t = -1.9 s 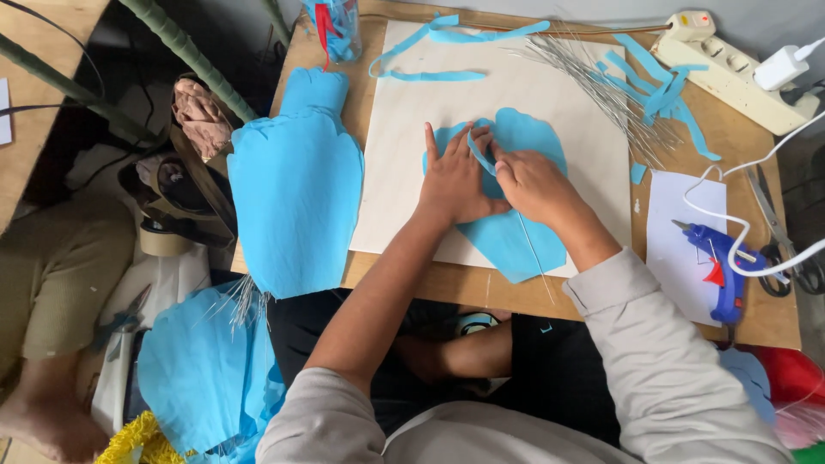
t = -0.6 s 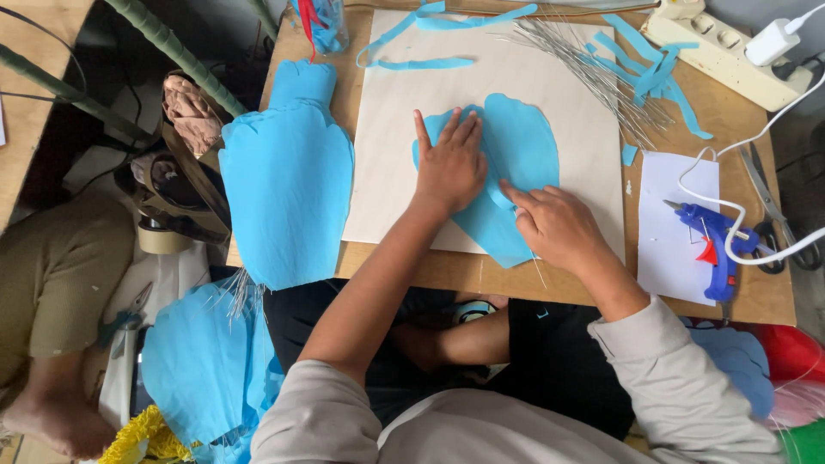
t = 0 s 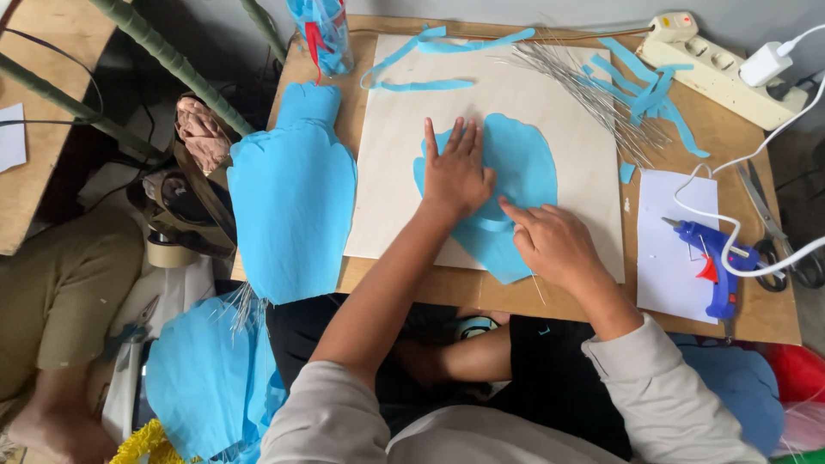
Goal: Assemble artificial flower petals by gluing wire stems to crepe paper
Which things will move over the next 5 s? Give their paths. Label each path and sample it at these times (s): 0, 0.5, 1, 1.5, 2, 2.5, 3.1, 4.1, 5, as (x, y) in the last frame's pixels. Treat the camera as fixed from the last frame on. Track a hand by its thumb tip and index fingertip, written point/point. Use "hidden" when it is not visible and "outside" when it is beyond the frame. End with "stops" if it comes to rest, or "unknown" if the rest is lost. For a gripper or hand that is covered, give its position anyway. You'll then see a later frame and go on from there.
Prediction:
narrow blue paper strip: (489, 222) (491, 219) (499, 201) (506, 205) (507, 205) (506, 206) (506, 206) (505, 170) (472, 150)
left hand: (485, 172)/(477, 131) (474, 203)/(498, 186) (475, 208)/(499, 191) (477, 209)/(499, 193) (478, 209)/(499, 192) (479, 211)/(499, 192) (481, 210)/(500, 189) (482, 209)/(487, 197) (478, 215)/(498, 188)
right hand: (519, 228)/(503, 209) (518, 227)/(504, 207) (519, 237)/(509, 223) (546, 259)/(530, 257) (545, 263)/(529, 263) (540, 271)/(530, 263) (543, 277)/(530, 260) (535, 142)/(528, 117) (705, 290)/(733, 286)

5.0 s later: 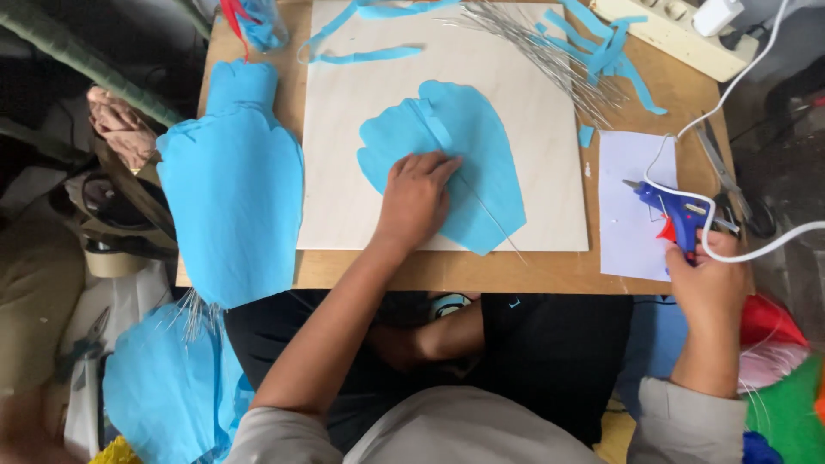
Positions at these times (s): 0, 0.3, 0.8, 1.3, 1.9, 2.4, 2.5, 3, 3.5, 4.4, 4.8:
blue hot glue gun: (679, 211) (704, 216) (587, 230) (502, 171) (493, 174) (494, 180) (493, 180) (504, 185) (506, 191) (513, 208) (520, 212)
left hand: (439, 190)/(457, 160) (466, 202)/(451, 152) (470, 211)/(444, 146) stops
right hand: (672, 248)/(699, 241) (700, 260)/(709, 234) (593, 258)/(591, 246) (504, 189)/(516, 178) (494, 187)/(517, 181) (495, 195)/(519, 187) (497, 197)/(521, 186) (504, 204)/(529, 194) (507, 210)/(532, 203) (515, 225)/(541, 221) (519, 228)/(547, 223)

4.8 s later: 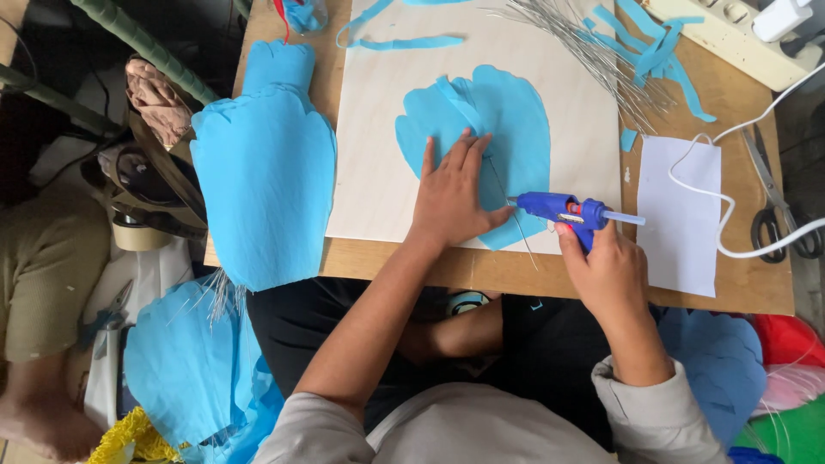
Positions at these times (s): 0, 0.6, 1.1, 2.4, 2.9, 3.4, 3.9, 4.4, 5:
narrow blue paper strip: (462, 107) (462, 107) (462, 107) (486, 156) (487, 167) (488, 167) (484, 152) (484, 149) (482, 136)
blue hot glue gun: (567, 213) (671, 219) (708, 210) stops
left hand: (510, 212)/(488, 136) (510, 208)/(484, 130) (508, 209)/(482, 135) (509, 211)/(480, 135) (507, 210)/(483, 140) (511, 209)/(483, 141) (497, 204)/(481, 143) (482, 189)/(487, 143) (493, 172)/(483, 131)
right hand: (557, 228)/(586, 225) (664, 247)/(679, 229) (712, 237)/(733, 248) (520, 175)/(526, 171) (511, 214)/(515, 215) (512, 213)/(519, 215) (477, 196)/(491, 172) (493, 211)/(497, 188) (500, 227)/(502, 198)

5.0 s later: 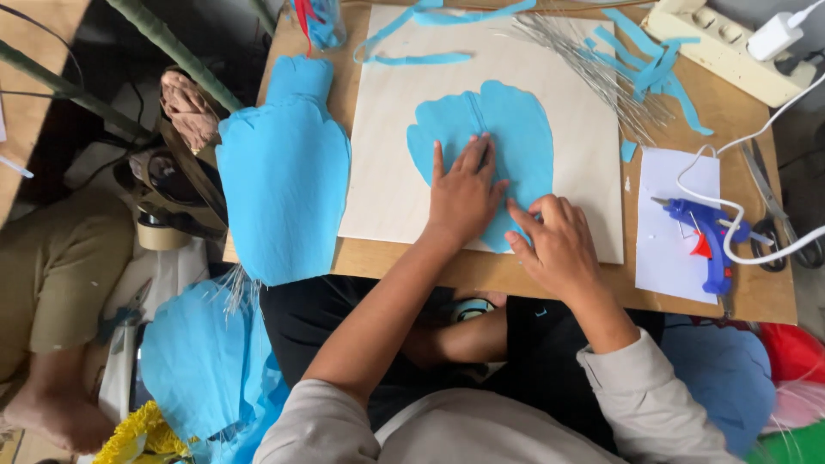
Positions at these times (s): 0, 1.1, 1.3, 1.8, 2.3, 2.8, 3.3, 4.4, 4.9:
narrow blue paper strip: (490, 148) (506, 168) (506, 168) (496, 164) stops
blue hot glue gun: (708, 224) (708, 224) (708, 224) (708, 224) (708, 224) (708, 227) (696, 271) (566, 235) (571, 241)
left hand: (501, 183)/(492, 144) (499, 221)/(516, 194) (499, 222)/(516, 194) (500, 231)/(505, 232) (504, 237)/(520, 202) (526, 240)/(516, 190) (530, 250)/(513, 190) stops
right hand: (506, 235)/(508, 208) (537, 238)/(541, 214) (520, 245)/(536, 220) (553, 227)/(554, 217) (651, 247)/(644, 232) (704, 263)/(733, 255) (700, 308)/(706, 278) (550, 252)/(583, 251) (557, 262)/(590, 258)

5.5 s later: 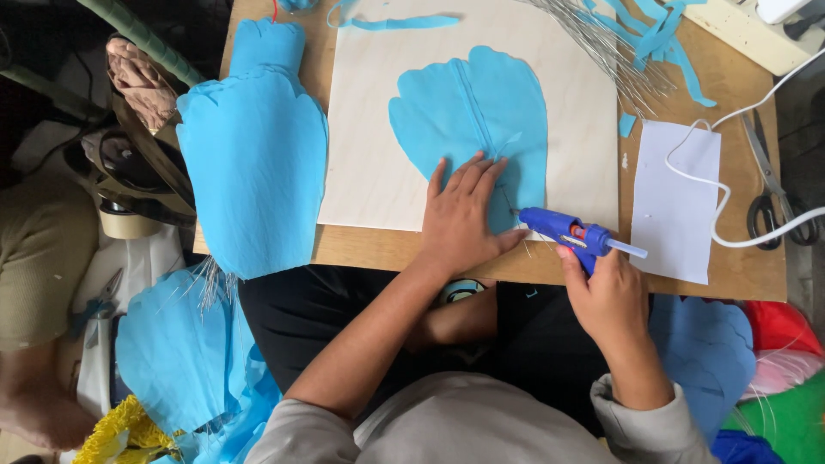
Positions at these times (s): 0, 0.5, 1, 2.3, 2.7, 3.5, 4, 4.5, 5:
blue hot glue gun: (571, 232) (573, 241) (577, 249) (708, 209) stops
left hand: (522, 236)/(503, 160) (523, 238)/(504, 161) (522, 238)/(505, 160) (478, 208)/(478, 183) (487, 193)/(489, 167) (486, 194)/(498, 158) stops
right hand: (557, 252)/(592, 246) (561, 259)/(594, 258) (564, 267)/(595, 266) (673, 226)/(694, 222) (498, 181)/(507, 165) (538, 224)/(519, 218) (522, 228)/(508, 196) (507, 235)/(507, 195) (515, 259)/(516, 214)

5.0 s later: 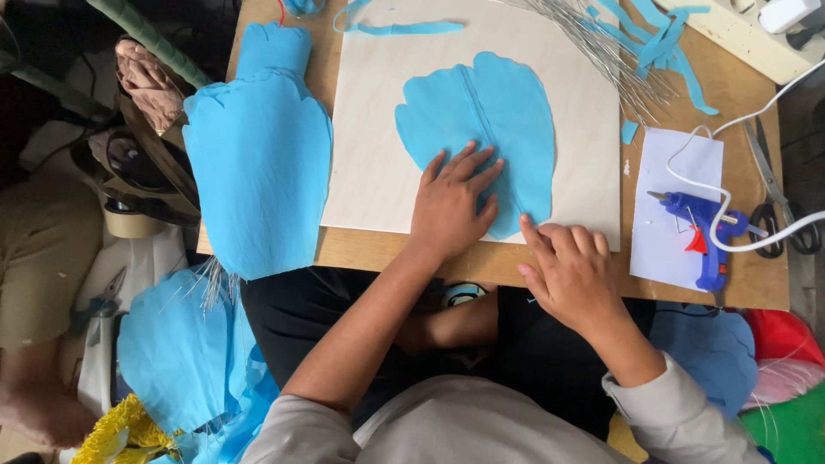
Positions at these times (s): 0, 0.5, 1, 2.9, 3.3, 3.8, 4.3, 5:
blue crepe paper petal: (487, 138) (487, 138) (487, 138) (517, 144) (514, 141) (511, 140) (511, 139) (533, 143)
narrow blue paper strip: (496, 151) (482, 94) (482, 94) (526, 146) (518, 147) (512, 146) (512, 146) (535, 149)
black-handled scissors: (773, 191) (773, 191) (773, 191) (722, 333) (576, 267) (564, 261) (563, 259) (598, 286)
tiny blue paper scrap: hidden hidden hidden hidden hidden hidden (497, 229) (489, 199)
left hand: (491, 199)/(501, 163) (505, 173)/(489, 128) (507, 162)/(485, 109) (497, 250)/(504, 233) (492, 237)/(493, 230) (491, 232)/(491, 230) (492, 229)/(488, 228) (481, 210)/(479, 207)
right hand: (518, 263)/(519, 218) (517, 265)/(520, 224) (521, 255)/(522, 219) (693, 371)/(695, 314) (615, 289)/(597, 255) (603, 279)/(583, 247) (599, 275)/(579, 245) (623, 325)/(616, 286)

